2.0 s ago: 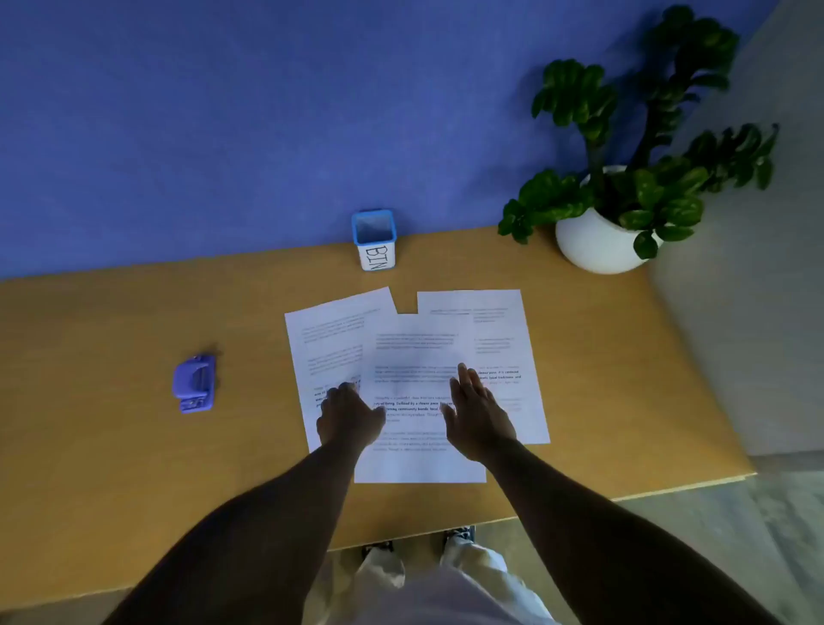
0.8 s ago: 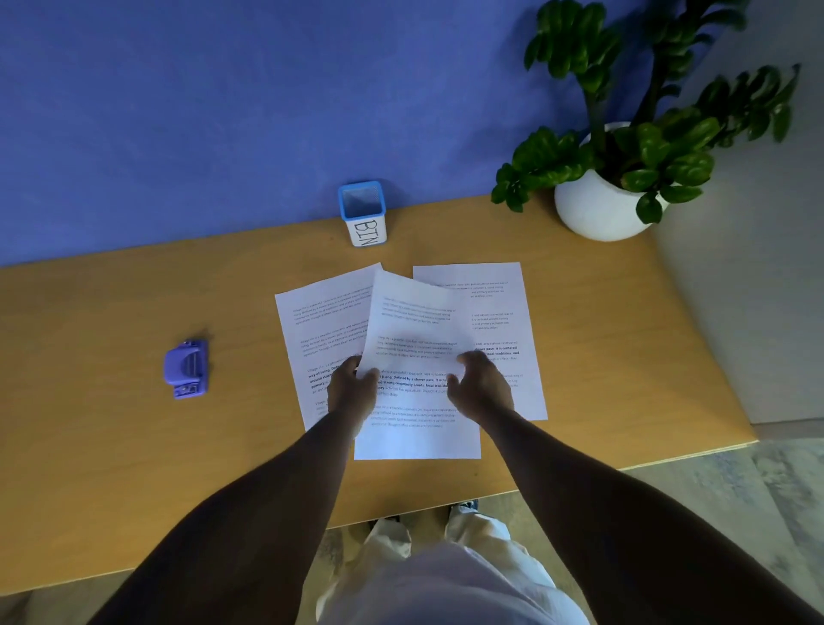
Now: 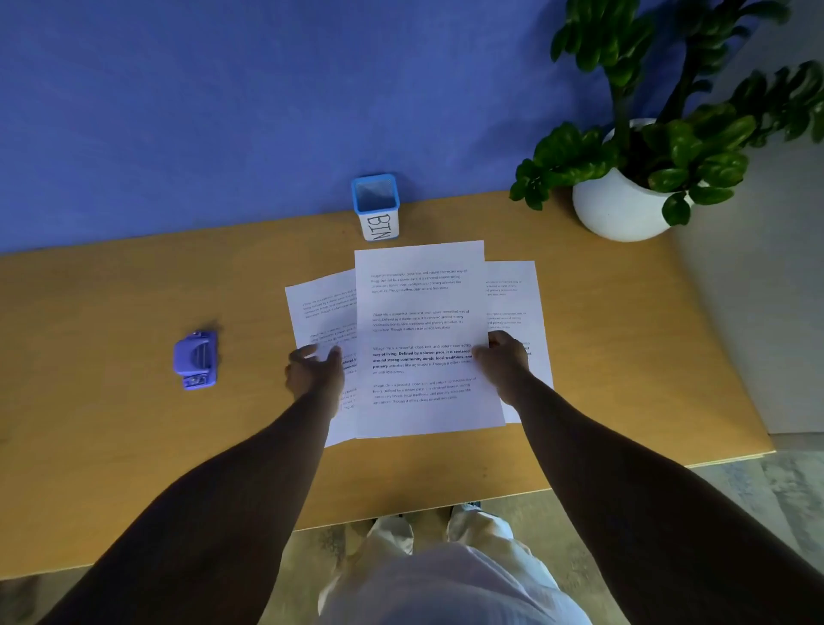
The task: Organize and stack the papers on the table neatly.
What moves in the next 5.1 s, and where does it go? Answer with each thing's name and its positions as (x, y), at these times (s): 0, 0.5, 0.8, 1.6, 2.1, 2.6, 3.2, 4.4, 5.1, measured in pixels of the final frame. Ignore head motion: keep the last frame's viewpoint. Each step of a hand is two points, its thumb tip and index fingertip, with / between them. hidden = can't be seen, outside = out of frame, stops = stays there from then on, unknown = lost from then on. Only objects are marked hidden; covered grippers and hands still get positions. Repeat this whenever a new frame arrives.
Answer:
printed white paper sheet: (425, 339) (420, 342) (417, 343) (364, 326) (366, 333) (380, 346) (390, 353) (348, 367) hidden
printed white paper sheet: (327, 340) (325, 345) (325, 343) (279, 316) hidden hidden hidden hidden hidden
printed white paper sheet: (511, 325) (511, 325) (511, 325) (511, 325) (511, 325) (511, 325) (495, 332) (469, 287) (368, 361)
left hand: (336, 345)/(317, 349) (352, 362)/(291, 370) (349, 361)/(302, 361) (304, 345)/(310, 342) (294, 309)/(332, 320) (353, 338)/(355, 334) (364, 345)/(366, 340) (320, 356)/(319, 350) (335, 335)/(345, 347)
right hand: (481, 351)/(474, 342) (474, 352)/(469, 346) (471, 352)/(467, 349) (428, 320)/(421, 314) (432, 323)/(423, 304) (482, 344)/(490, 333) (497, 363)/(548, 356) (523, 333)/(515, 320) (437, 367)/(432, 362)

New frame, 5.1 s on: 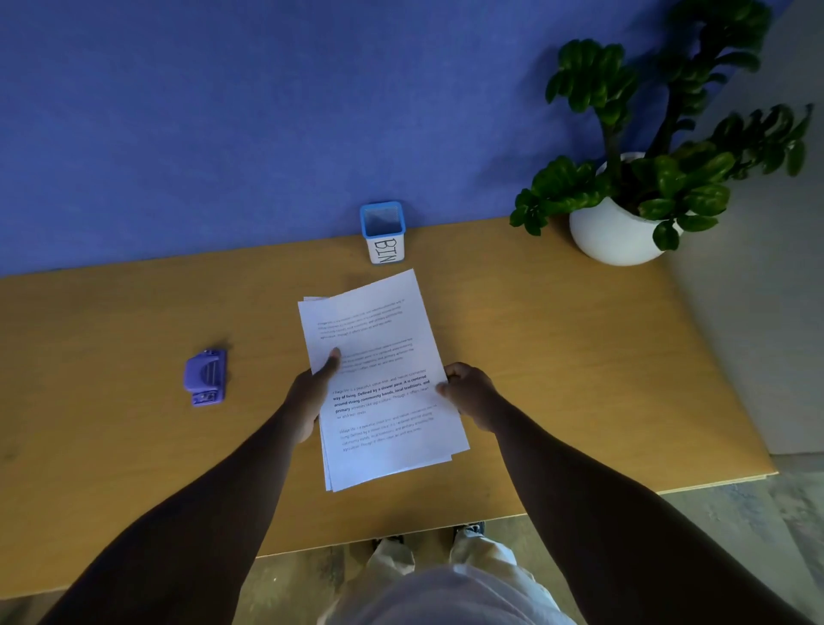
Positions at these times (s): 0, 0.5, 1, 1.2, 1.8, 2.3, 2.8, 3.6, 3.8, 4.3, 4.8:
printed white paper sheet: (377, 375) (381, 361) (396, 318) (400, 293) (405, 307) (405, 307) (438, 257) (410, 295) (406, 312) (413, 309) (414, 327)
left hand: (343, 353)/(351, 366) (363, 355)/(369, 346) (365, 323)/(366, 313) (373, 301)/(366, 289) (373, 328)/(366, 314) (372, 328)/(370, 316) (357, 324)/(353, 315) (349, 323)/(345, 312) (342, 324)/(338, 315) (362, 342)/(354, 333) (359, 353)/(351, 343)
right hand: (441, 385)/(436, 380) (432, 362)/(452, 350) (441, 326)/(444, 312) (439, 306)/(445, 293) (454, 325)/(455, 309) (456, 319)/(457, 307) (471, 302)/(473, 288) (479, 322)/(492, 307) (484, 327)/(496, 313) (473, 346)/(478, 328) (475, 348)/(483, 336)

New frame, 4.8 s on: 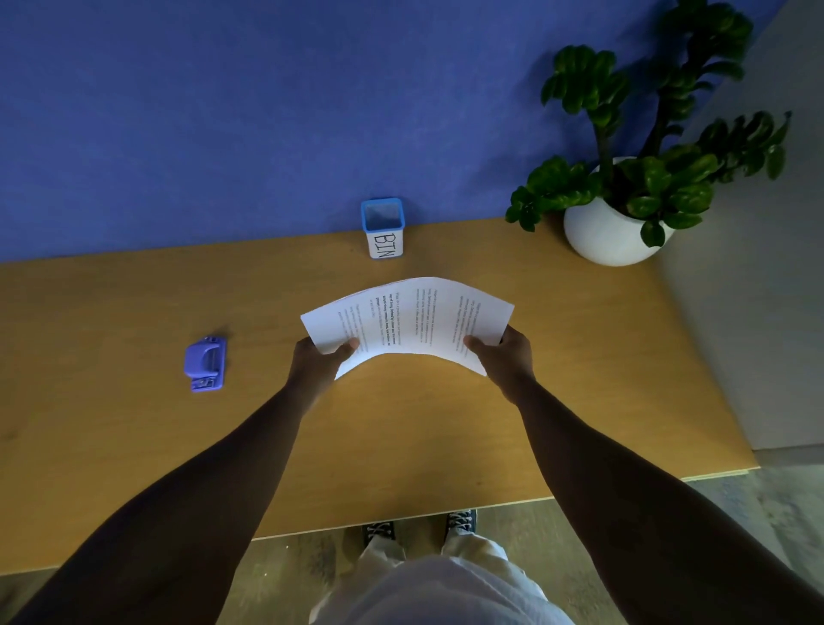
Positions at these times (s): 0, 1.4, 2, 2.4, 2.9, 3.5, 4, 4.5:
printed white paper sheet: (411, 316) (405, 270) (397, 279) (417, 294) (414, 304) (413, 281) (440, 253) (432, 253)
left hand: (356, 341)/(349, 332) (371, 294)/(360, 283) (372, 299)/(368, 284) (386, 311)/(381, 299) (381, 324)/(376, 313) (361, 313)/(362, 307) (355, 315)/(349, 311) (379, 314)/(376, 305)
right hand: (469, 339)/(477, 328) (460, 313)/(463, 297) (457, 333)/(464, 319) (453, 332)/(457, 320) (451, 335)/(455, 320) (450, 310)/(453, 298) (460, 302)/(461, 287) (439, 308)/(445, 286)

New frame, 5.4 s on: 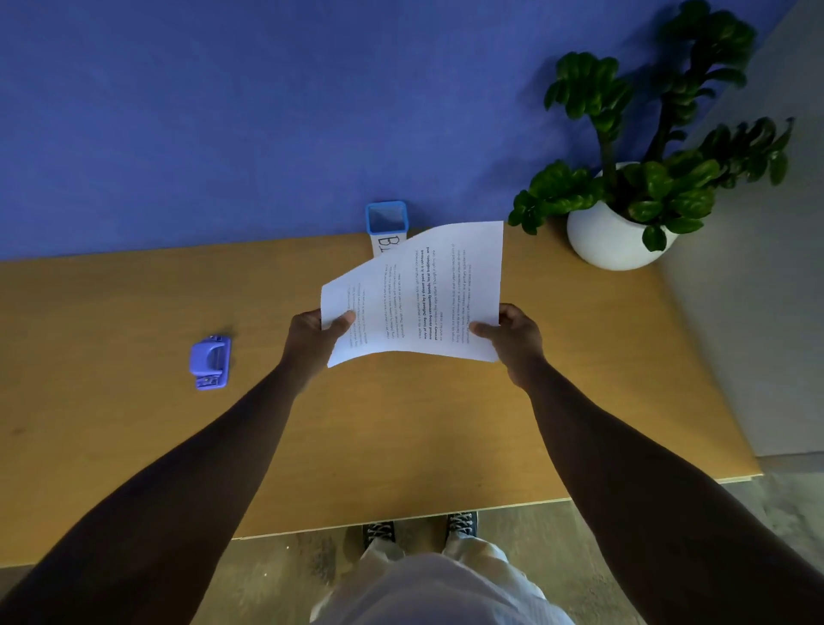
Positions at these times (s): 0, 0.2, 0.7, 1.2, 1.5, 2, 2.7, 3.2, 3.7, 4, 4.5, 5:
printed white paper sheet: (417, 294) (417, 296) (420, 294) (420, 316) (419, 318) (414, 306) (416, 291) (420, 271) (404, 260) (392, 266) (409, 298) (423, 328)
left hand: (350, 315)/(352, 315) (354, 320)/(355, 316) (360, 319)/(361, 314) (360, 336)/(355, 330) (363, 351)/(355, 337) (350, 321)/(347, 317) (335, 302)/(325, 301) (378, 292)/(369, 280) (390, 300)/(383, 302) (374, 299)/(372, 293) (375, 310)/(375, 302) (389, 334)/(389, 325)
right hand: (470, 327)/(480, 313) (473, 332)/(481, 313) (479, 328)/(486, 311) (477, 334)/(488, 324) (477, 338)/(485, 326) (480, 318)/(481, 312) (482, 312)/(483, 305) (478, 312)/(481, 300) (464, 318)/(473, 301) (472, 317)/(482, 303) (466, 331)/(470, 319) (467, 329)/(468, 323)

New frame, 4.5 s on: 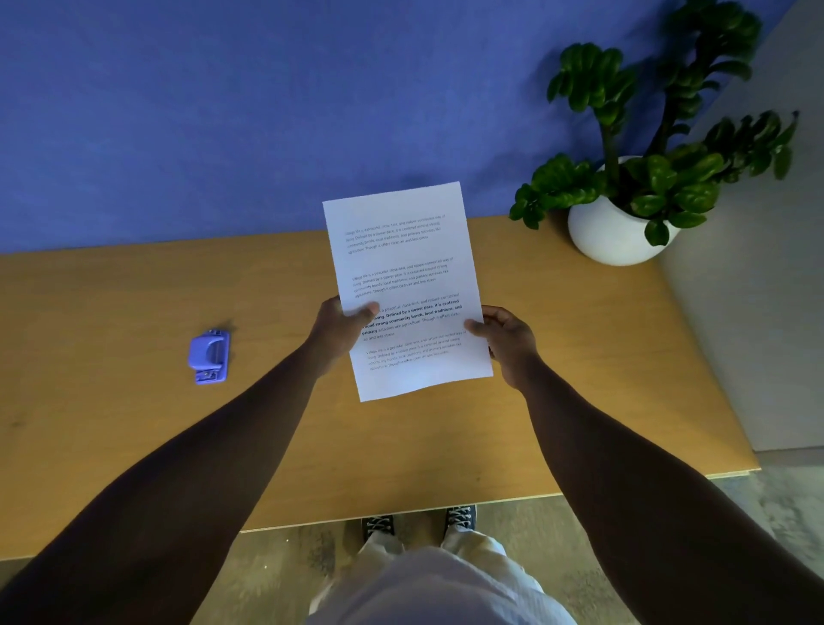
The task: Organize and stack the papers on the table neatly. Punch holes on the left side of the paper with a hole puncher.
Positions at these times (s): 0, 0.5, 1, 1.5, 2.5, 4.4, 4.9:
printed white paper sheet: (409, 292) (423, 323) (427, 335) (431, 344) (424, 353) (419, 344) (421, 343)
left hand: (375, 304)/(375, 296) (390, 328)/(389, 320) (371, 339)/(370, 333) (291, 337)/(285, 331) (204, 351)/(201, 358) unknown
right hand: (466, 325)/(471, 314) (467, 324)/(469, 317) (473, 333)/(471, 324) (481, 345)/(471, 337) (473, 352)/(462, 349) (465, 347)/(455, 339) (467, 345)/(457, 339)

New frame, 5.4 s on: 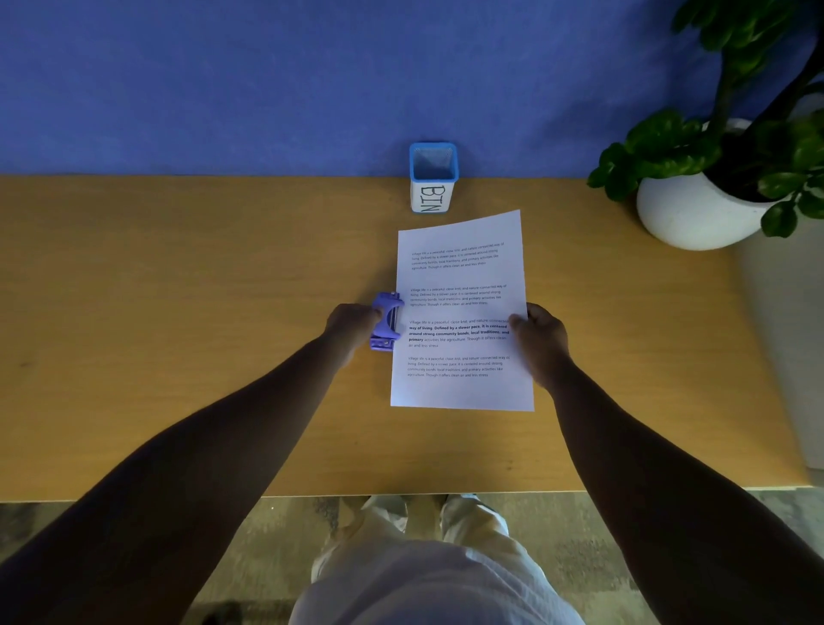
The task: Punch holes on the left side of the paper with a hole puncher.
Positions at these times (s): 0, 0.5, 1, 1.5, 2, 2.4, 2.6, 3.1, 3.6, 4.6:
printed white paper sheet: (461, 312) (461, 311) (452, 315) (453, 320) (459, 328) (460, 330) (459, 331) (461, 335) stops
purple hole puncher: (385, 321) (380, 323) (380, 323) (387, 326) (395, 333) stops
left hand: (378, 310)/(376, 311) (373, 310)/(366, 319) (374, 310)/(370, 320) (381, 315)/(375, 325) (385, 324)/(379, 335) (383, 325)/(379, 340) (387, 324)/(382, 334) (389, 322)/(389, 332) (388, 320)/(385, 330) (398, 324)/(393, 328)
right hand: (515, 319)/(504, 308) (516, 317)/(505, 305) (509, 316)/(494, 309) (509, 323)/(497, 311) (513, 331)/(501, 319) (513, 332)/(502, 322) (510, 330)/(504, 321) (524, 331)/(520, 315) (522, 332)/(519, 316) (487, 332)/(506, 311)

